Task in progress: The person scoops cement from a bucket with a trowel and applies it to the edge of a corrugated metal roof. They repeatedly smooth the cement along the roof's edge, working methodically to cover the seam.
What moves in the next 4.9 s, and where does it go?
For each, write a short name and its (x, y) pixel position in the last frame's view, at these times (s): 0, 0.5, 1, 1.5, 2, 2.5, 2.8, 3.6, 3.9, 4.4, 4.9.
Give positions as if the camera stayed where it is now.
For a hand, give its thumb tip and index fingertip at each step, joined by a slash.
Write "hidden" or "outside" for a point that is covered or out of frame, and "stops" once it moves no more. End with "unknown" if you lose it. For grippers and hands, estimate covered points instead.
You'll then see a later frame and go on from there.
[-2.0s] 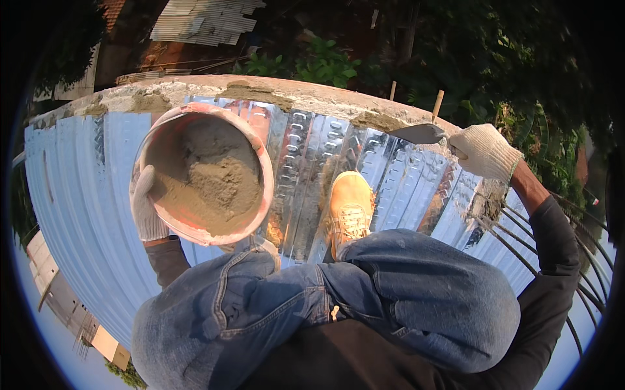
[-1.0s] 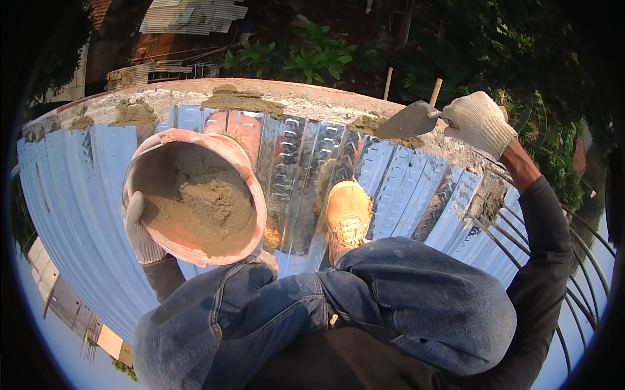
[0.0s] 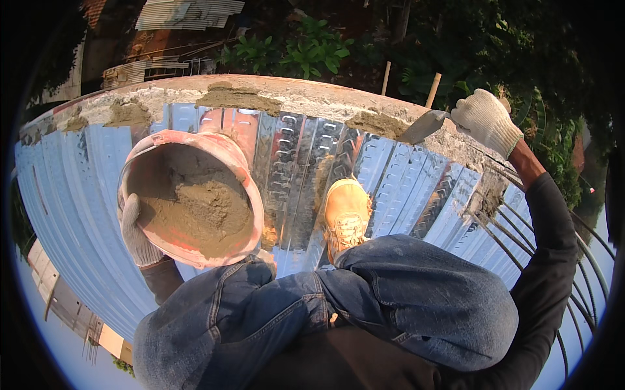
pink cement bucket: (191, 199) (191, 199) (191, 199) (190, 200) (194, 198) (201, 192) (217, 196) (199, 204) (198, 207) (200, 206) (203, 206)
metal trowel with wooden handle: (429, 124) (424, 121) (421, 115) (414, 92) (419, 140) (411, 127) (316, 132) (265, 105) (285, 116) (287, 90) (279, 113)
left hand: (133, 197)/(134, 172) (133, 198)/(134, 172) (132, 197)/(134, 170) (131, 198)/(133, 171) (133, 197)/(134, 169) (132, 204)/(125, 171) (149, 210)/(131, 171) (144, 215)/(142, 186) (144, 216)/(142, 188) stops
right hand: (467, 126)/(466, 117) (462, 117)/(456, 109) (460, 119)/(457, 108) (449, 116)/(456, 110) (445, 160)/(448, 154) (436, 171)/(441, 160) (379, 188)/(387, 162) (310, 142)/(305, 126) (329, 157)/(325, 144) (326, 139)/(327, 122) (324, 160)/(323, 148)

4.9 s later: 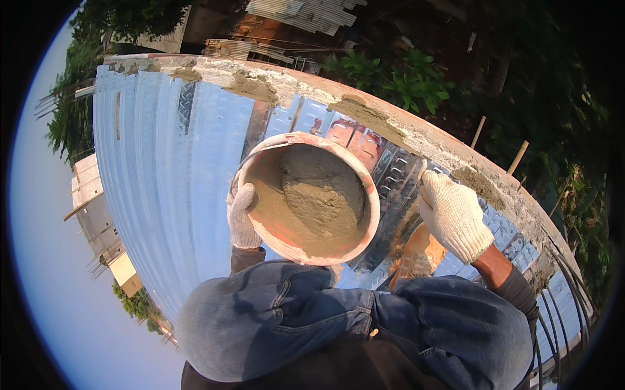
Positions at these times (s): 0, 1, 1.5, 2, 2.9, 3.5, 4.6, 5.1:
pink cement bucket: (307, 199) (310, 199) (324, 191) (327, 205) (323, 205) (319, 201) stops
metal trowel with wooden handle: (402, 144) (393, 130) (379, 191) (345, 223) (276, 30) (254, 66) (264, 91) (255, 80)
left hand: (249, 186)/(254, 163) (250, 187)/(263, 156) (259, 183)/(251, 148) (280, 183)/(270, 143) (250, 190)/(263, 175) (258, 189)/(275, 174) (216, 146)/(206, 139) (223, 144)/(214, 140)
right hand: (426, 199)/(430, 189) (414, 226)/(431, 203) (432, 267)/(436, 238) (383, 269)/(387, 271) (293, 81)/(309, 77) (290, 71)/(293, 67) (281, 91)/(303, 90) (274, 74)/(302, 77)

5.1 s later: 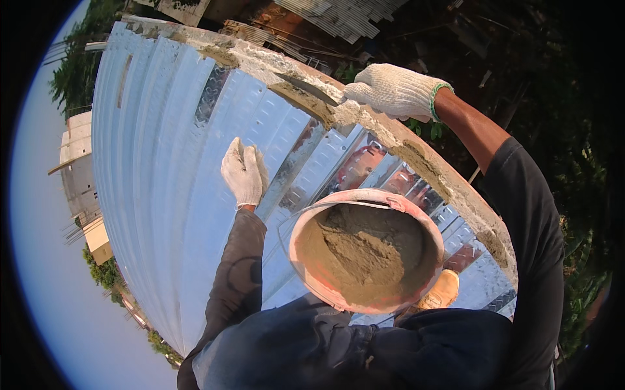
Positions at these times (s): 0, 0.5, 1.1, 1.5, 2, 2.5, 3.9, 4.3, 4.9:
pink cement bucket: (367, 252) (367, 252) (367, 252) (367, 252) (367, 252) (367, 252) (365, 244) (389, 257) (422, 270)
metal trowel with wooden handle: (316, 93) (306, 105) (329, 100) (325, 113) (319, 92) (314, 112) (457, 182) (459, 220) (414, 249)
left hand: (249, 149)/(238, 140) (250, 150)/(239, 140) (248, 151)/(239, 141) (248, 150)/(240, 140) (248, 150)/(240, 140) (250, 151)/(241, 141) (246, 216)/(276, 182) (322, 236)/(325, 194) (391, 245)/(394, 196)
right hand: (345, 95)/(367, 104) (329, 99)/(353, 105) (361, 106)/(378, 113) (353, 123)/(364, 126) (345, 98)/(366, 102) (339, 117)/(358, 124) (494, 240)/(493, 229) (483, 276)/(494, 258) (447, 292)/(446, 272)

